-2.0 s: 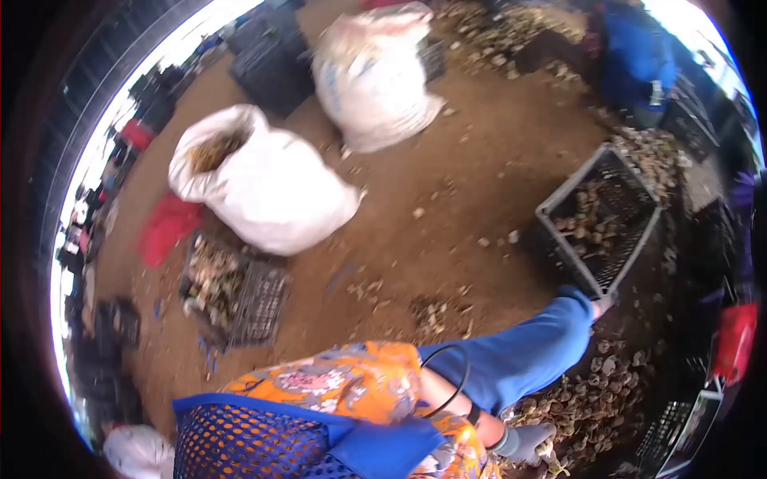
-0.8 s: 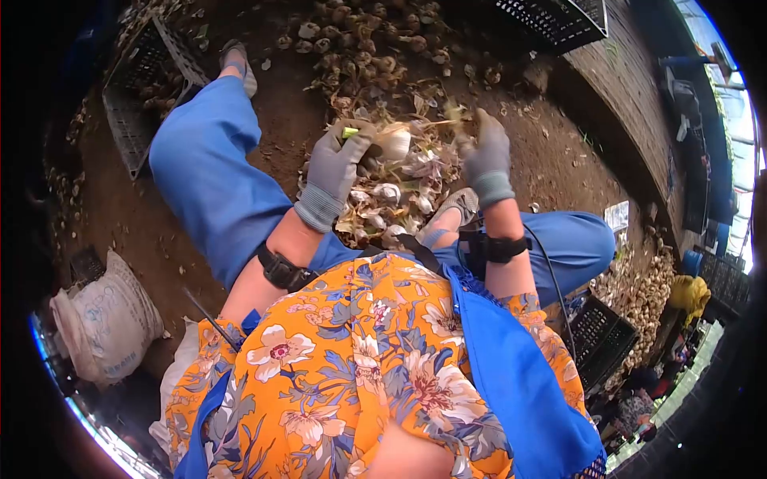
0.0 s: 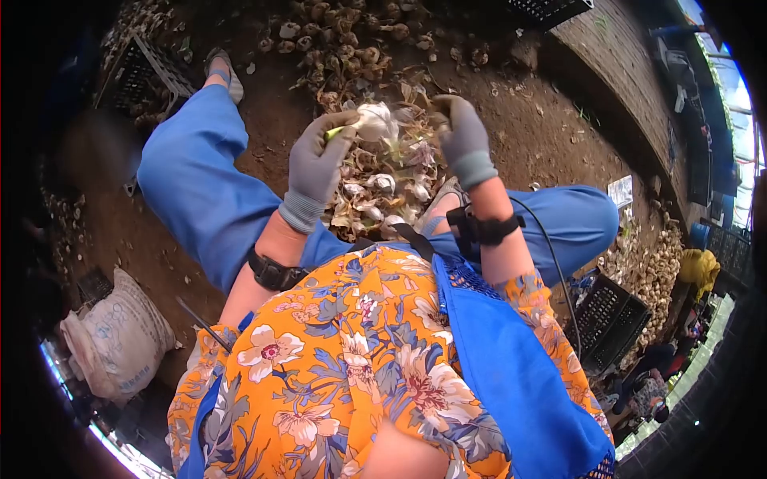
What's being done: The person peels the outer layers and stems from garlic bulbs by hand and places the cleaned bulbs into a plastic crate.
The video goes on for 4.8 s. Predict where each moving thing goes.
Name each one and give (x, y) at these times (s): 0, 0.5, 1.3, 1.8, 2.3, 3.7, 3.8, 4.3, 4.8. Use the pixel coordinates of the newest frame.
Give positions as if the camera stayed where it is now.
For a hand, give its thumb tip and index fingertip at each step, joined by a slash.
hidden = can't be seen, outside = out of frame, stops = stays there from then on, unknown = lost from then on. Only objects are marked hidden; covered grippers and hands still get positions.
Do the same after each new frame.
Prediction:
garlic bulb with short stem: hidden hidden hidden (394, 71) (364, 126) (379, 140) (374, 136) (367, 133) (370, 142)
left hand: (350, 132)/(354, 117) (335, 132)/(338, 122) (374, 143)/(381, 130) (375, 120)/(340, 84) (374, 148)/(355, 108) (384, 146)/(383, 131) (384, 145)/(379, 123) (355, 136)/(354, 124) (362, 149)/(362, 135)
right hand: (437, 117)/(440, 107) (437, 115)/(433, 110) (517, 23)/(515, 23) (408, 55)/(405, 56) (386, 107)/(378, 105) (403, 134)/(399, 110) (395, 134)/(391, 121) (416, 122)/(412, 110) (382, 140)/(381, 134)

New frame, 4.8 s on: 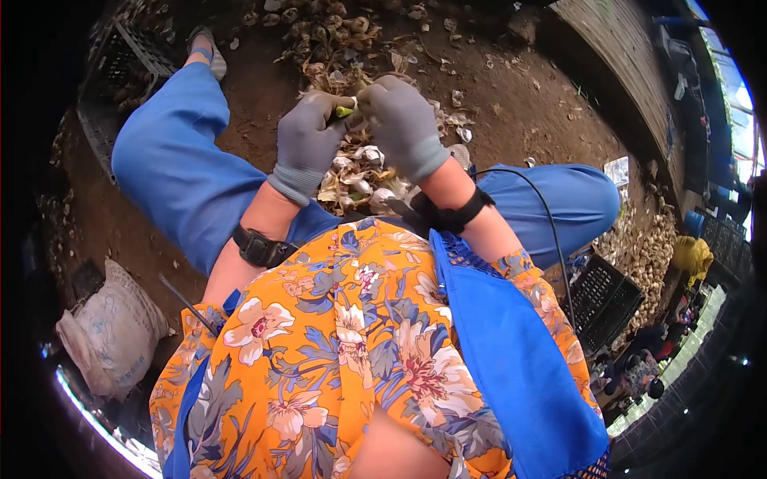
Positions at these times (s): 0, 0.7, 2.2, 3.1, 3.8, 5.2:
garlic bulb with short stem: (356, 110) (355, 105) (337, 86) hidden hidden hidden
garlic bulb with short stem: hidden hidden hidden (322, 42) (341, 96) (371, 131)
left hand: (347, 118)/(347, 103) (339, 116)/(342, 101) (319, 95)/(322, 86) (307, 84)/(283, 69) (358, 113)/(336, 73) (361, 105)/(370, 101)
right hand: (369, 109)/(368, 102) (385, 99)/(384, 94) (423, 67)/(413, 63) (335, 30)/(334, 31) (363, 80)/(354, 78) (423, 79)/(418, 67)

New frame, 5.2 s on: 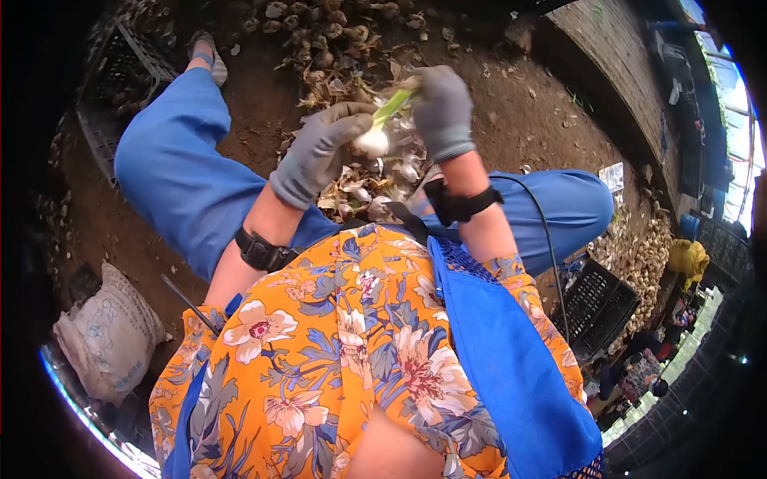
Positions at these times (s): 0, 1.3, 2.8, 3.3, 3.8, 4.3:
garlic bulb with short stem: (373, 140) (360, 119) (359, 111) (363, 115) (343, 103) (401, 87)
left hand: (364, 115)/(372, 111) (359, 126)/(370, 118) (357, 122)/(353, 111) (352, 126)/(347, 106) (328, 114)/(330, 107) (346, 107)/(348, 98)
right hand: (422, 89)/(419, 77) (391, 95)/(381, 100) (388, 106)/(382, 99) (431, 111)/(432, 105) (413, 83)/(406, 71) (432, 57)/(404, 63)

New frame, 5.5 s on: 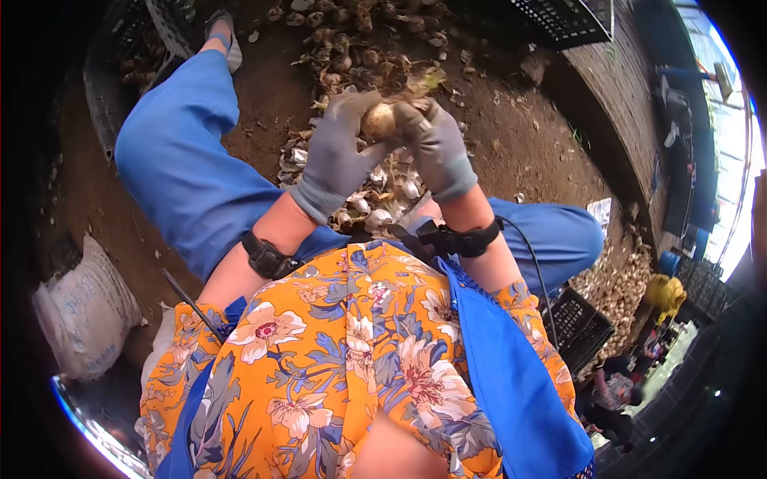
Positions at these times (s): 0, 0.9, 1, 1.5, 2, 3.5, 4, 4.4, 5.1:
garlic bulb with short stem: (381, 120) (375, 137) (375, 138) (382, 134) (375, 124) hidden hidden hidden hidden
pinkish garlic bulb with short stem: hidden hidden hidden hidden hidden hidden (373, 105) (375, 128) (391, 132)
left hand: (386, 141)/(376, 97) (382, 130)/(379, 120) (390, 143)/(375, 118) (366, 123)/(364, 123) (351, 120)/(352, 113) (357, 100)/(352, 83) (381, 127)/(367, 79) (391, 157)/(374, 106) (374, 125)/(389, 115)
right hand: (406, 101)/(401, 110) (405, 135)/(399, 116) (409, 129)/(402, 116) (417, 129)/(411, 119) (398, 126)/(411, 103) (401, 28)/(402, 21) (403, 80)/(385, 90) (403, 122)/(395, 114) (417, 135)/(412, 118)

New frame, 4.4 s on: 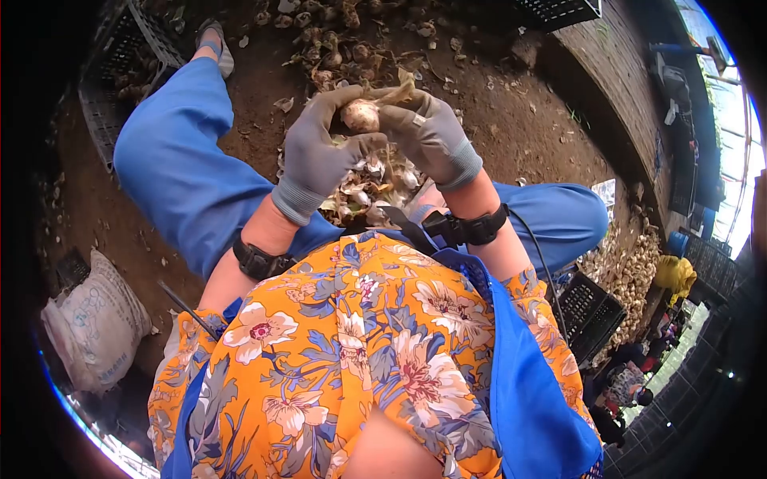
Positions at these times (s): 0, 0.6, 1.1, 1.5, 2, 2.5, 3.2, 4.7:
pinkish garlic bulb with short stem: (362, 115) (379, 118) (366, 116) (365, 115) (367, 115) (356, 99) outside hidden
left hand: (380, 142)/(360, 94) (359, 111)/(377, 102) (350, 117)/(348, 112) (351, 127)/(364, 117) (342, 125)/(361, 110) (329, 109)/(326, 99) (359, 106)/(360, 90) (373, 146)/(369, 104)
right hand: (389, 106)/(381, 99) (406, 120)/(400, 103) (445, 101)/(451, 90) (372, 124)/(378, 116) (389, 114)/(391, 108) (419, 129)/(420, 121) outside (395, 118)/(384, 112)

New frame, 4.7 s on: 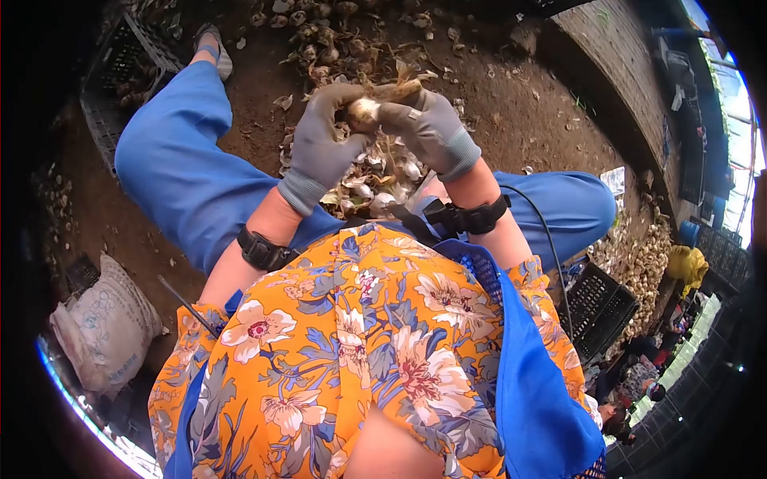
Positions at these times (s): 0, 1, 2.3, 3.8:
garlic bulb with short stem: (364, 114) (364, 110) (362, 91) hidden
left hand: (366, 135)/(358, 93) (344, 109)/(344, 92) (332, 111)/(336, 96) (324, 87)/(305, 76)
right hand: (385, 105)/(375, 101) (411, 93)/(400, 89) (403, 99)/(397, 70) (356, 41)/(354, 41)

